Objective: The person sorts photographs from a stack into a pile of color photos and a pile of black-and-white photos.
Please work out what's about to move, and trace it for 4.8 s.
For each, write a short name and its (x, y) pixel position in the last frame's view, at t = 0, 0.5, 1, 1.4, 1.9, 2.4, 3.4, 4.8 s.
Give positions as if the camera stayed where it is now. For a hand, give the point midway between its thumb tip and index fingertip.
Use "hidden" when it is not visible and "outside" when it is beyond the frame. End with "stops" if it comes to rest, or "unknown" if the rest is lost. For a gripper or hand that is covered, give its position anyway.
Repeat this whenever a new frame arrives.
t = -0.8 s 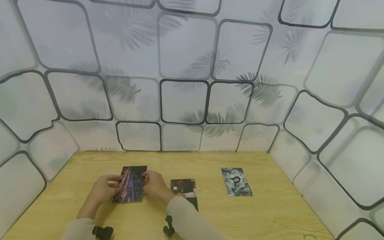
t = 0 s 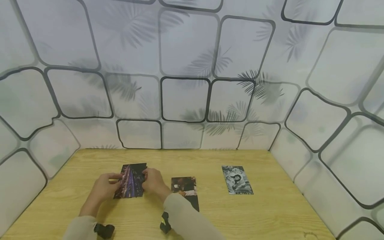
dark color photo of person in suit: (185, 192) (185, 192) (185, 192) (185, 192) (185, 192) (185, 192) (184, 192) (179, 184)
left hand: (122, 180) (122, 176) (123, 173) (144, 177) (163, 186) (169, 186) (175, 184) (169, 179)
right hand: (145, 179) (145, 180) (147, 180) (156, 179) (172, 181) (188, 180) (192, 183) (189, 179)

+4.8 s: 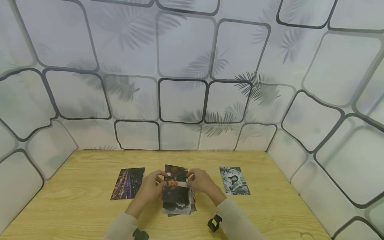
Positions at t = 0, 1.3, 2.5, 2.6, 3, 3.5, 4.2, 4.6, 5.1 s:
dark color photo of person in suit: (176, 184) (162, 184) (137, 180) (135, 180) (129, 179) (128, 181) stops
left hand: (167, 179) (154, 182) (128, 178) (126, 178) (119, 178) (118, 181) (121, 179) (139, 179) (154, 184)
right hand: (186, 180) (174, 179) (151, 179) (149, 179) (143, 178) (142, 181) (146, 179) (164, 178) (185, 185)

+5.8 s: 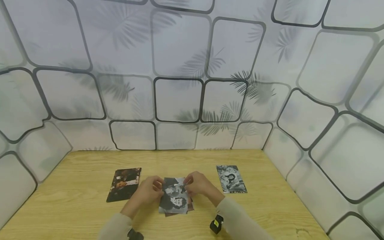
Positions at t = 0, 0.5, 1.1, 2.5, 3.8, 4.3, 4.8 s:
black-and-white photo of two faces: (174, 195) (173, 193) (174, 191) (184, 185) (208, 175) (219, 174) (229, 176)
left hand: (163, 189) (164, 188) (163, 186) (172, 183) (197, 174) (208, 175) (218, 175)
right hand: (185, 187) (185, 185) (184, 182) (193, 177) (218, 168) (229, 168) (238, 169)

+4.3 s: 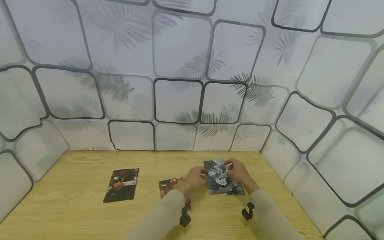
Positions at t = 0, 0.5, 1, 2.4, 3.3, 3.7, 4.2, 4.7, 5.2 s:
black-and-white photo of two faces: (218, 176) (228, 178) (230, 180) stops
reddish color portrait photo: (171, 189) (171, 189) (171, 189) (171, 189) (176, 197) (176, 198) (177, 197) (177, 195) (173, 191)
left hand: (206, 177) (217, 177) (220, 179) (199, 179) (166, 185) (163, 186) stops
right hand: (228, 169) (236, 171) (239, 173) (217, 170) (183, 181) stops

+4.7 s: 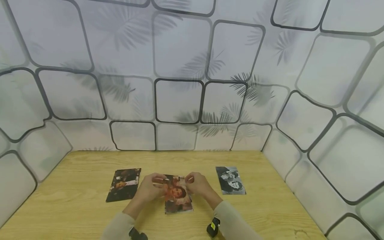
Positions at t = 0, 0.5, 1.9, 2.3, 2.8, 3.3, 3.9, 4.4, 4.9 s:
reddish color portrait photo: (178, 193) (175, 190) (158, 189) (154, 188) (143, 186) (133, 183) (126, 182) (125, 183) (124, 184)
left hand: (166, 184) (163, 184) (147, 185) (143, 184) (133, 182) (122, 179) (116, 177) stops
right hand: (186, 183) (185, 183) (170, 183) (166, 182) (156, 181) (146, 182) (138, 182) (131, 184) (138, 180)

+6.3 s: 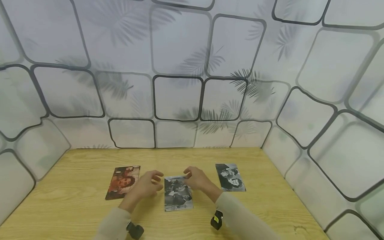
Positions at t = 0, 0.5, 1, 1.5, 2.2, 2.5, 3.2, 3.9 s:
black-and-white group photo: (178, 193) (178, 193) (178, 193) (179, 192) (189, 187) (198, 185) (215, 182) (228, 175)
left hand: (163, 181) (166, 185) (166, 186) (167, 185) (177, 182) (185, 181) (201, 179) (213, 175)
right hand: (184, 177) (188, 181) (188, 185) (188, 185) (198, 180) (206, 176) (222, 174) (234, 168)

